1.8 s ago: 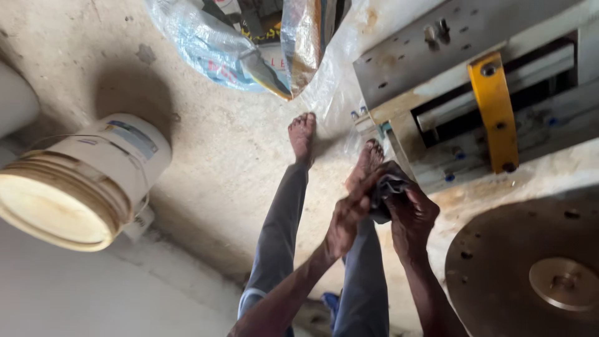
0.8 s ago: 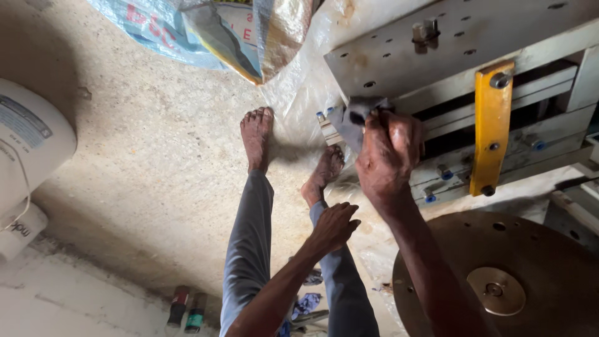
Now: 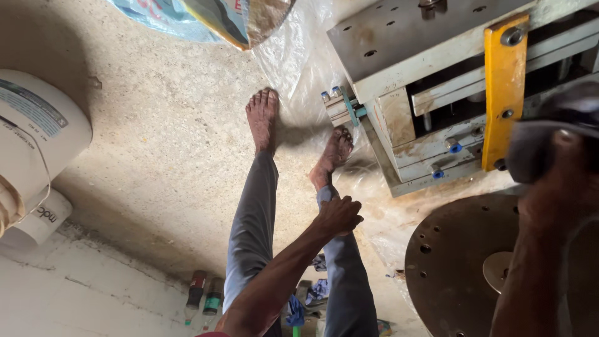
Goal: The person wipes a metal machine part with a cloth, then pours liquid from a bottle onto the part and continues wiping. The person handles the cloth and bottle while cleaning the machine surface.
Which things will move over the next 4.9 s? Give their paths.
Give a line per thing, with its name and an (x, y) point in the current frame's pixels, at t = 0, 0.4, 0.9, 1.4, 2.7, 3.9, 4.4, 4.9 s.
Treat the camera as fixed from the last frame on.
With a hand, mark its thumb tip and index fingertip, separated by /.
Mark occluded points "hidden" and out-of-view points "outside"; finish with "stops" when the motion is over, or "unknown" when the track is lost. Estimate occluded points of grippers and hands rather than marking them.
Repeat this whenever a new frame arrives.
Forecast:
dark grey-blue wiping cloth: (550, 136) (397, 148) (409, 165) (382, 100) (470, 73) (338, 36) (341, 29) (346, 34)
left hand: (362, 220)/(354, 212) (364, 223)/(357, 212) (367, 219)/(359, 210) (369, 216)/(361, 207) (391, 205)/(383, 197) (354, 175)/(348, 169) (353, 175)/(350, 168) (346, 175)/(340, 169)
right hand: (556, 139)/(561, 125) (396, 150)/(396, 143) (404, 157)/(408, 148) (393, 124)/(387, 113) (485, 83)/(479, 84) (343, 50)/(336, 34) (341, 48)/(340, 37) (356, 54)/(345, 39)

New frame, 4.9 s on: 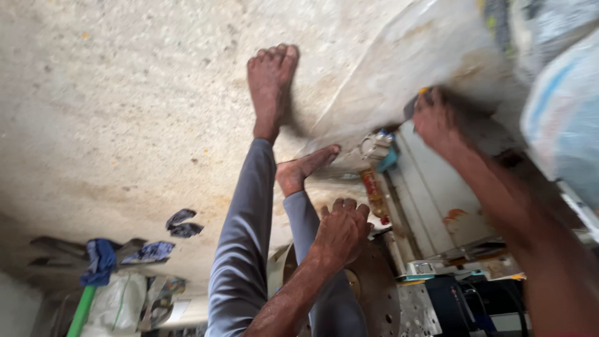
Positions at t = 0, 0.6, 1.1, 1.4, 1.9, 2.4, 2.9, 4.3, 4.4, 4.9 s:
dark grey-blue wiping cloth: (421, 103) (480, 212) (484, 212) (500, 208) (500, 203) (458, 193) (544, 257) (541, 229) (530, 202) (505, 202)
left hand: (370, 229)/(360, 216) (351, 226)/(342, 217) (328, 215)/(319, 212) (337, 221)/(331, 215) (332, 223)/(324, 213) (309, 210)/(303, 200) (451, 218)/(456, 202) (524, 188)/(533, 138) (526, 187)/(533, 137) (518, 184)/(526, 142)
right hand: (416, 125)/(414, 103) (488, 238)/(475, 208) (485, 232)/(497, 211) (472, 217)/(514, 209) (464, 208)/(514, 211) (445, 205)/(487, 196) (544, 260)/(554, 253) (528, 238)/(537, 231) (508, 210)/(525, 209) (488, 210)/(506, 209)

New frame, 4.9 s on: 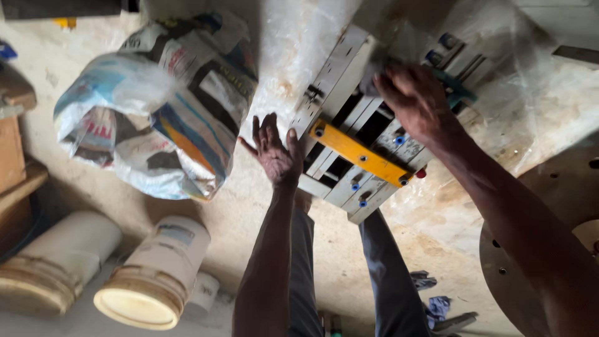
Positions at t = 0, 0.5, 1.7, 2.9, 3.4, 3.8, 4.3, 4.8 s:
dark grey-blue wiping cloth: (376, 79) (351, 69) (450, 135) (446, 136) (377, 203) (365, 200) (357, 222) (289, 181)
left hand: (293, 129)/(273, 114) (287, 128)/(271, 114) (278, 128)/(265, 115) (275, 118)/(263, 104) (284, 121)/(262, 99) (267, 170)/(241, 123) (366, 289)/(362, 279) (350, 280)/(346, 270)
right hand: (391, 92)/(384, 79) (354, 87)/(353, 72) (450, 144)/(449, 143) (439, 142)/(447, 139) (376, 205)/(377, 199) (356, 211)/(357, 194) (356, 237)/(351, 222) (289, 174)/(296, 180)

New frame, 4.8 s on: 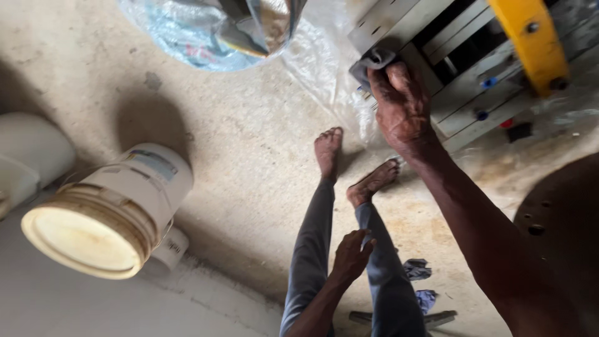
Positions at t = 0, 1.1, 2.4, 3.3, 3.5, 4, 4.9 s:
dark grey-blue wiping cloth: (374, 66) (438, 136) (474, 76) (565, 23) (514, 78) (489, 97) (522, 16)
left hand: (374, 241)/(368, 230) (366, 247)/(360, 235) (376, 262)/(371, 249) (392, 264)/(394, 248) (394, 263)/(394, 249) (410, 262)/(407, 248) (435, 259)/(429, 245)
right hand: (380, 52)/(383, 67) (433, 138)/(430, 131) (450, 107)/(466, 88) (563, 48)/(583, 32) (505, 92)/(524, 76) (490, 122)/(508, 95) (511, 61)/(525, 25)

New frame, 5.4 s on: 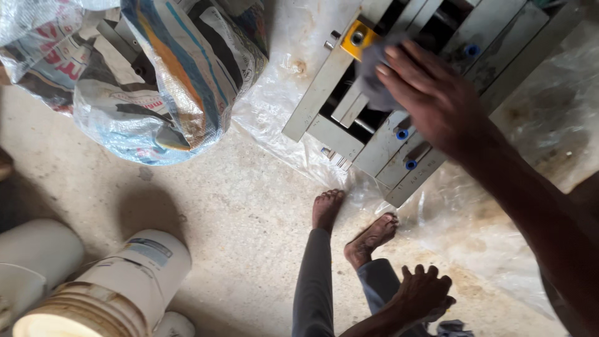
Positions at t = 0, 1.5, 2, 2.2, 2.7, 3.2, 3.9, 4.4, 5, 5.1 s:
dark grey-blue wiping cloth: (386, 70) (340, 145) (366, 156) (390, 193) (408, 186) (406, 213) (415, 334) hidden hidden hidden
left hand: (455, 306)/(443, 291) (458, 305)/(454, 285) (445, 311)/(442, 290) (440, 316)/(434, 302) (434, 320)/(430, 304) (429, 318)/(424, 301) outside/(347, 336) unknown
right hand: (408, 89)/(384, 70) (351, 171)/(343, 158) (376, 181)/(369, 161) (399, 203)/(393, 185) (412, 187)/(408, 170) (412, 218)/(414, 215) outside/(502, 303) unknown

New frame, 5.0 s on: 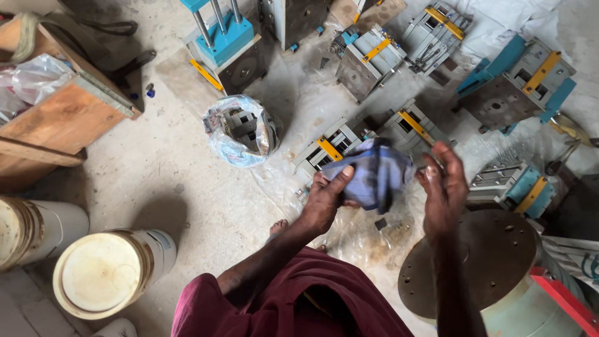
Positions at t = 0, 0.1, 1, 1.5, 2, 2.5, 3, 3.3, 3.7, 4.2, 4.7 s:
dark grey-blue wiping cloth: (373, 176) (353, 175) (316, 159) (359, 180) (343, 186) (348, 185) (349, 199) (338, 191) (323, 226) (349, 233) (376, 230)
left hand: (346, 171)/(341, 170) (344, 169)/(336, 166) (285, 128)/(299, 124) (337, 211)/(323, 155) (339, 173)/(342, 169) (337, 191)/(339, 171) (310, 190)/(323, 187) (305, 193)/(322, 190) (302, 214)/(318, 195) (338, 224)/(336, 209) (373, 224)/(366, 218)
right hand: (435, 168)/(431, 151) (408, 173)/(386, 161) (352, 183)/(348, 167) (382, 175)/(383, 167) (386, 183)/(376, 154) (361, 190)/(369, 176) (385, 192)/(389, 200) (370, 203)/(384, 164) (333, 240)/(337, 227) (367, 229)/(372, 210) (381, 253)/(379, 244)

